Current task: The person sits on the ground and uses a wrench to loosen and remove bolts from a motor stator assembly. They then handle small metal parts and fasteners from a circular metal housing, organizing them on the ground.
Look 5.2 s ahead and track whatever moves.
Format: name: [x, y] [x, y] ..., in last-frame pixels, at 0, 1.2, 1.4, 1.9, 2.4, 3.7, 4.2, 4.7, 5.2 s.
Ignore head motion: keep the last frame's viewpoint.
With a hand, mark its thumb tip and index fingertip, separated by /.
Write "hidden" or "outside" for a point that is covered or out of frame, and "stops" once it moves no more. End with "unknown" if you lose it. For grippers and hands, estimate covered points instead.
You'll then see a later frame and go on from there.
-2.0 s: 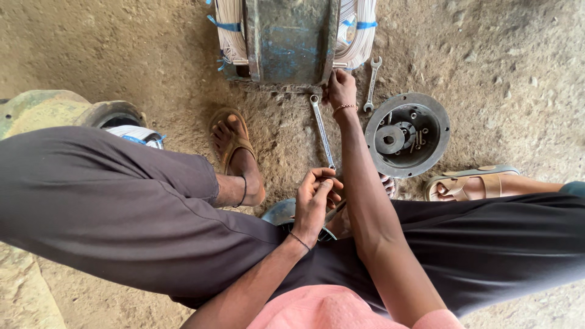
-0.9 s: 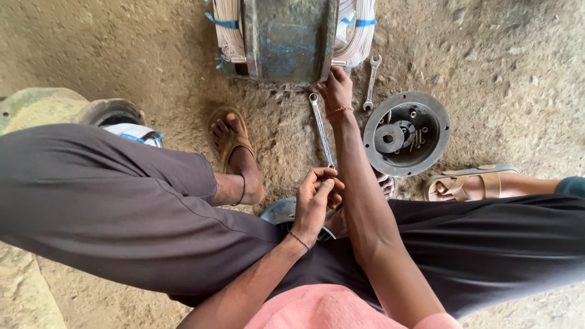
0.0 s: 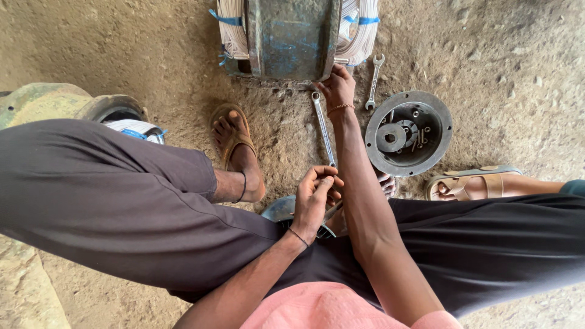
blue motor stator with white windings: [292, 38] [292, 38] [292, 38] [292, 38] [292, 38] [292, 38] [292, 38] [292, 38] outside
long ring wrench: [324, 129] [324, 129] [322, 121] [341, 123] [431, 62] [414, 52] stops
short open-end wrench: [375, 81] [375, 81] [375, 80] [408, 69] [460, 65] [462, 46] stops
left hand: [329, 177]/[336, 174] [334, 147]/[330, 143] [330, 134]/[317, 123] [343, 135]/[337, 123] [415, 73]/[424, 61] [369, 118]/[375, 116] [216, 25]/[222, 12] [226, 27]/[213, 7] [236, 80]/[220, 60]
right hand: [333, 61]/[325, 57] [387, 51]/[382, 65] [371, 66]/[390, 75] [415, 47]/[414, 63] [454, 80]/[460, 72] outside outside outside [419, 18]/[406, 25]

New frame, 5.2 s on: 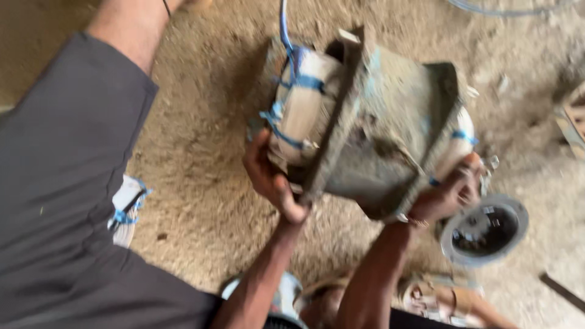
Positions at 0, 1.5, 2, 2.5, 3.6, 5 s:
blue motor stator with white windings: [375, 128] [394, 31] hidden hidden [372, 150] [350, 162]
right hand: [476, 162]/[456, 153] outside/[507, 6] unknown

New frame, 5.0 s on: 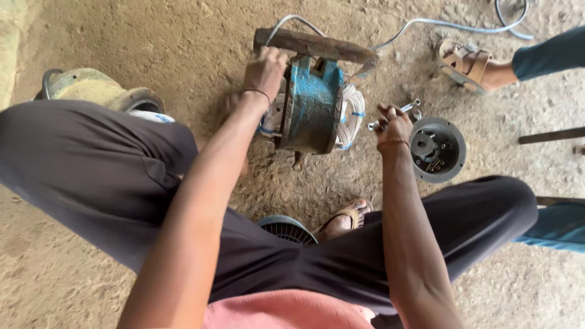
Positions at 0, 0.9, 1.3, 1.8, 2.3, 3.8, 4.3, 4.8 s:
blue motor stator with white windings: [311, 105] [312, 113] [314, 118] [316, 122] stops
left hand: [281, 57]/[283, 50] [328, 36]/[323, 30] [328, 64]/[322, 52] [331, 62]/[325, 50] [332, 61]/[326, 49] [328, 64]/[323, 53] [343, 98]/[339, 84] [345, 97]/[342, 83]
right hand: [393, 104]/[391, 102] [366, 97]/[370, 94] [353, 89]/[355, 86] [353, 93]/[357, 95] [354, 87]/[353, 90] [365, 103]/[354, 94] [378, 107]/[376, 100] [363, 93]/[364, 89]

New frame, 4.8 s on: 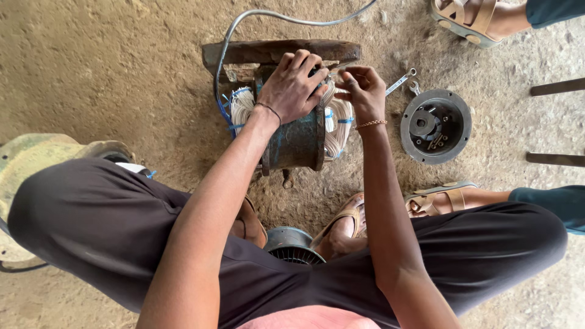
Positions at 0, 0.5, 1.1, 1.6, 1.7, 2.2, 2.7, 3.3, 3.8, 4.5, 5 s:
short open-end wrench: [415, 89] [415, 89] [415, 89] [415, 89] [415, 89] [415, 89] [415, 89] hidden hidden hidden [346, 66]
left hand: [325, 88]/[320, 70] [327, 88]/[319, 71] [327, 89]/[320, 73] [327, 89]/[320, 73] [326, 90]/[319, 73] [322, 91]/[318, 71] [320, 93]/[315, 73] [320, 100]/[314, 78] [319, 98]/[313, 76] [320, 95]/[312, 77] [345, 44]/[347, 48]
right hand: [347, 76]/[347, 69] [336, 83]/[333, 67] [333, 78]/[332, 72] [350, 92]/[337, 78] [350, 92]/[336, 75] [327, 84]/[329, 75] [390, 82]/[392, 78] [403, 101]/[411, 85] [387, 111]/[399, 91] [426, 59]/[422, 66] [374, 67]/[364, 65]

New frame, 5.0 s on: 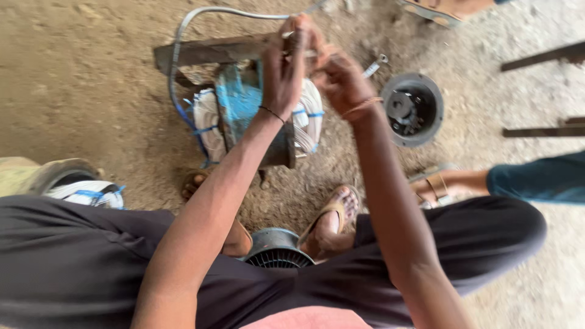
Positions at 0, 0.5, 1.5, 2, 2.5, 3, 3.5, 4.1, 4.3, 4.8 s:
long ring wrench: [371, 69] [371, 69] [362, 79] [380, 37] [319, 105] [314, 108] [315, 98] [305, 73] [306, 61] [321, 79]
short open-end wrench: [306, 55] [283, 59] [294, 57] [289, 64] [298, 61] hidden hidden hidden hidden hidden
left hand: [298, 31]/[305, 36] [263, 26]/[280, 44] [271, 25]/[283, 45] [272, 14]/[293, 17] [282, 11]/[298, 21] [288, 16]/[302, 27] [289, 13]/[301, 29] [292, 13]/[304, 24] [293, 17]/[300, 17] [262, 5]/[273, 14]
right hand: [338, 54]/[328, 53] [347, 113]/[354, 115] [346, 101]/[348, 105] [375, 88]/[372, 88] [327, 139]/[326, 132] [324, 142]/[325, 135] [323, 128]/[326, 138] [338, 85]/[333, 102] [339, 75]/[336, 95] [333, 115]/[336, 108]

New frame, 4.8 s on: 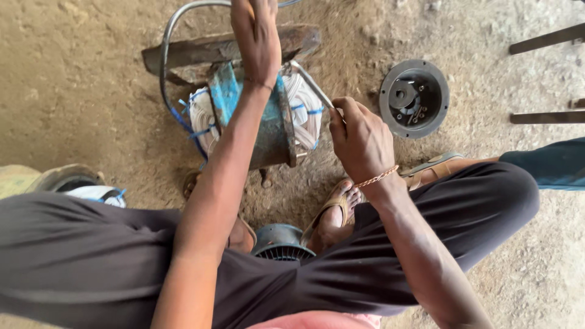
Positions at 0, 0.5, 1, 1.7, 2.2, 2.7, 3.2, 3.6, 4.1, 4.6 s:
long ring wrench: [320, 93] [344, 104] [396, 105] [329, 124] [271, 139] stops
short open-end wrench: hidden hidden [401, 88] [308, 96] [308, 94] [325, 76] [355, 39] [323, 89] [312, 87] [328, 26]
left hand: outside/[267, 5] outside [403, 95]/[401, 83] [264, 7]/[258, 16] [269, 8]/[260, 20] [268, 8]/[261, 20] [269, 7]/[260, 23] stops
right hand: [334, 111]/[338, 104] [362, 125]/[359, 103] [361, 107]/[368, 101] [308, 101]/[303, 88] [308, 98]/[305, 85] [315, 54]/[317, 65] [368, 27]/[347, 37] [319, 90]/[319, 79] [312, 89]/[312, 83] outside/[320, 22]

